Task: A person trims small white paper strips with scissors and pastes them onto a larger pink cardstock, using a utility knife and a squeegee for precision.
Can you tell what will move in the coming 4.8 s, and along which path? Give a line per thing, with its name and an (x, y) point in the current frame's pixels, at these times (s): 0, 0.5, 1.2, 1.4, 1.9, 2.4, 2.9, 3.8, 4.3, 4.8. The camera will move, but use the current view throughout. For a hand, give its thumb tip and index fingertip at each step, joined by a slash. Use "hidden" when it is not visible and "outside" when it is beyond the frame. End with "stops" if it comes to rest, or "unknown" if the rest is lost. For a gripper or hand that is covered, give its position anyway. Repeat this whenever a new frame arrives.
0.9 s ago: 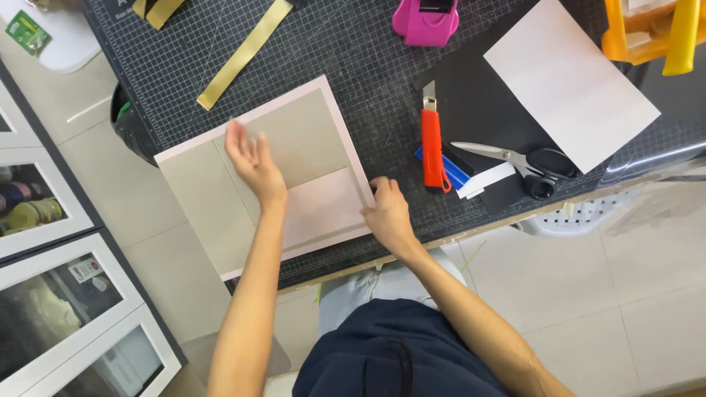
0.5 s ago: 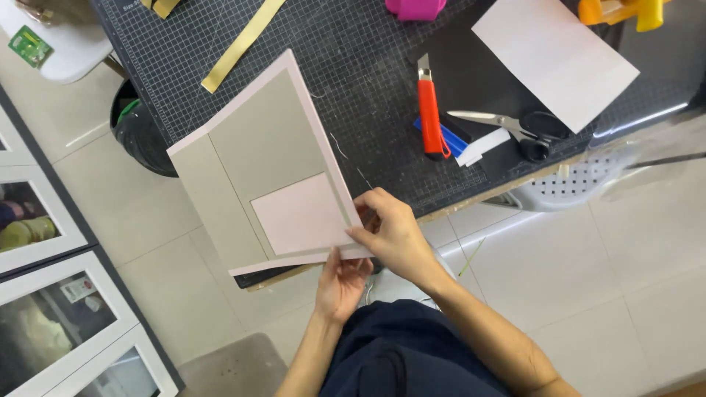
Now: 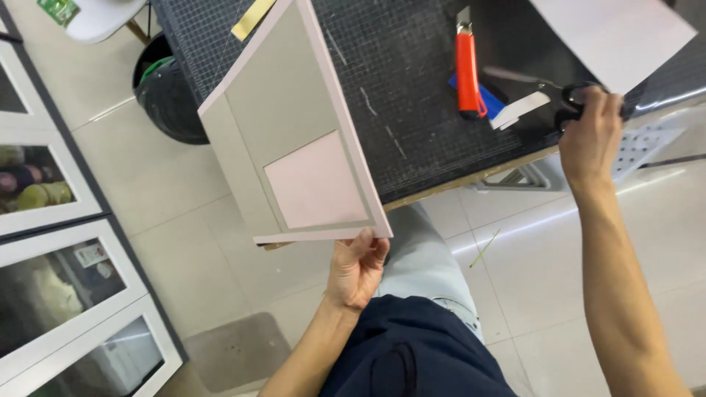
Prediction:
black-handled scissors: (560, 93) (431, 274) (437, 270) (438, 271) (442, 272) (444, 272) (446, 270) (441, 244) (442, 242) (443, 219)
left hand: (367, 229)/(362, 215) (387, 212)/(380, 195) (390, 208)/(386, 194) (390, 208)/(386, 194) (391, 211)/(386, 197) (390, 210)/(388, 201) (391, 209)/(387, 197) (407, 211)/(397, 193) stops
right hand: (582, 123)/(582, 92) (443, 314)/(431, 267) (446, 314)/(438, 268) (447, 313)/(438, 267) (450, 315)/(442, 270) (449, 318)/(445, 271) (448, 317)/(448, 271) (435, 284)/(436, 241) (433, 283)/(436, 245) (440, 254)/(432, 223)

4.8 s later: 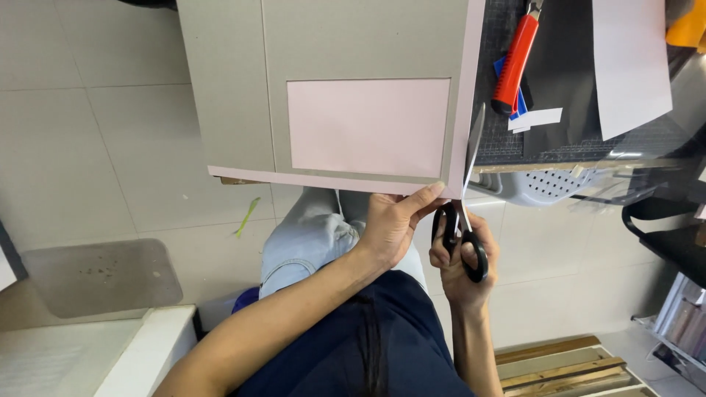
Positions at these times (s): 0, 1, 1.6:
black-handled scissors: (461, 208) (456, 197) (468, 166)
right hand: (465, 247)/(458, 212) (457, 231)/(458, 198) (467, 197)/(460, 172)

